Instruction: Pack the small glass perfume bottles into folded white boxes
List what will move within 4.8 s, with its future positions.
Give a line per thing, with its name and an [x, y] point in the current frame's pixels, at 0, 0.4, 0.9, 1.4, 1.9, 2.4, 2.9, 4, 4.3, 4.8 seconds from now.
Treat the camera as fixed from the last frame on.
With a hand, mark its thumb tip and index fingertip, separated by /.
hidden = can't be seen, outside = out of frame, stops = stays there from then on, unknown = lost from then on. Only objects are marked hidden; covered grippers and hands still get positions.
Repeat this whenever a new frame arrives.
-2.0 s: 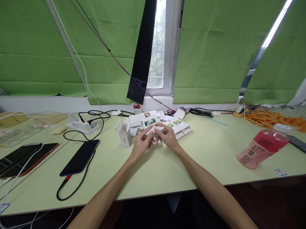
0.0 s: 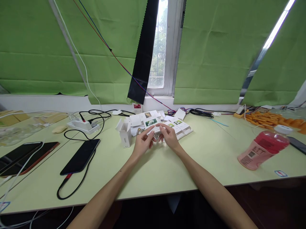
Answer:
white box with green picture: [153, 125] [152, 125] [152, 125] [152, 123] [153, 120] [156, 119] [160, 120] [160, 121] stops
left hand: [155, 131]/[155, 126] [155, 131]/[154, 126] [154, 131]/[153, 125] [154, 130]/[146, 124] [154, 131]/[146, 122] [155, 132]/[149, 122] [156, 133]/[152, 125] [152, 130]/[147, 132] [150, 129]/[147, 132] [148, 128]/[143, 130]
right hand: [160, 126]/[155, 126] [159, 126]/[155, 126] [159, 126]/[154, 125] [158, 127]/[156, 121] [156, 129]/[161, 118] [159, 126]/[164, 117] [161, 125]/[169, 115] [159, 127]/[169, 115] [157, 128]/[169, 115] [156, 129]/[167, 116]

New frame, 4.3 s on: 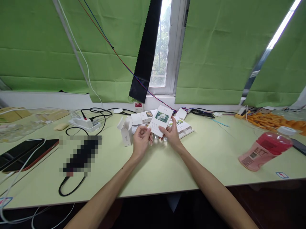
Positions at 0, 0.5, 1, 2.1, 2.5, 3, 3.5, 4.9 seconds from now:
left hand: [152, 128]/[148, 131] [150, 127]/[144, 128] [161, 136]/[150, 122] [159, 136]/[150, 124] [160, 138]/[154, 128] [160, 138]/[156, 127] [158, 139]/[156, 128] [158, 136]/[155, 126]
right hand: [159, 127]/[170, 114] [157, 128]/[168, 115] [159, 126]/[168, 116] [156, 129]/[167, 116] [156, 130]/[168, 116] [157, 128]/[169, 116] [157, 129]/[168, 116] [156, 131]/[164, 117]

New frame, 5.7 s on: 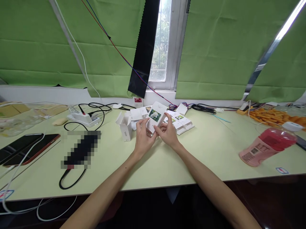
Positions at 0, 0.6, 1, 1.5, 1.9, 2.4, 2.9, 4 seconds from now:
right hand: [154, 127]/[163, 114] [153, 128]/[160, 119] [152, 130]/[158, 121] stops

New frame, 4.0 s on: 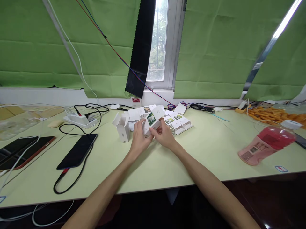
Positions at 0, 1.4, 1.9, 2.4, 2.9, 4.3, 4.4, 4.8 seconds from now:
white box with green picture: [153, 120] [152, 120] [152, 118] [155, 117] [156, 118] [157, 118] [157, 118] [170, 112]
left hand: [152, 132]/[147, 120] [155, 133]/[143, 117] [157, 131]/[143, 117] [153, 128]/[147, 118] [155, 132]/[147, 119] [153, 131]/[148, 115] [153, 132]/[149, 115] [155, 135]/[158, 133]
right hand: [150, 129]/[154, 122] [150, 131]/[162, 121] [155, 126]/[158, 119] [158, 124]/[159, 117] [164, 125]/[156, 121] [163, 124]/[158, 117] [165, 124]/[159, 116] [175, 121]/[171, 112]

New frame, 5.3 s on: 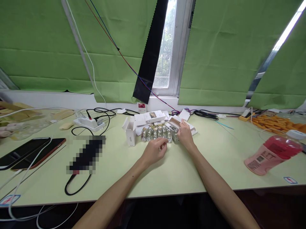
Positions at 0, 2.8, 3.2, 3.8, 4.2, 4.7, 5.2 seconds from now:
plain white cardboard insert: [185, 115] [184, 115] [185, 114] [173, 101] [150, 116] [157, 121] [156, 123]
left hand: [165, 145]/[169, 145] [164, 151]/[169, 153] [165, 151]/[169, 153] [163, 140]/[165, 133] [152, 131]/[146, 120] [155, 130]/[143, 118] unknown
right hand: [180, 130]/[176, 124] [185, 119]/[187, 117] [185, 117]/[187, 116] [180, 119]/[181, 106] [165, 133]/[165, 121] [171, 130]/[169, 119] [172, 128]/[168, 120]

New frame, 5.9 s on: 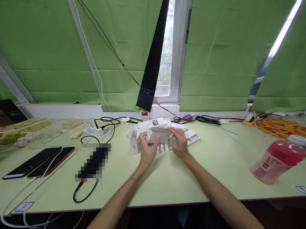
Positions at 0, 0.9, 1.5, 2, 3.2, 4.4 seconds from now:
left hand: [158, 137]/[150, 134] [166, 147]/[161, 144] [164, 148]/[164, 142] [162, 146]/[160, 140] [159, 140]/[155, 137] [157, 139]/[154, 136]

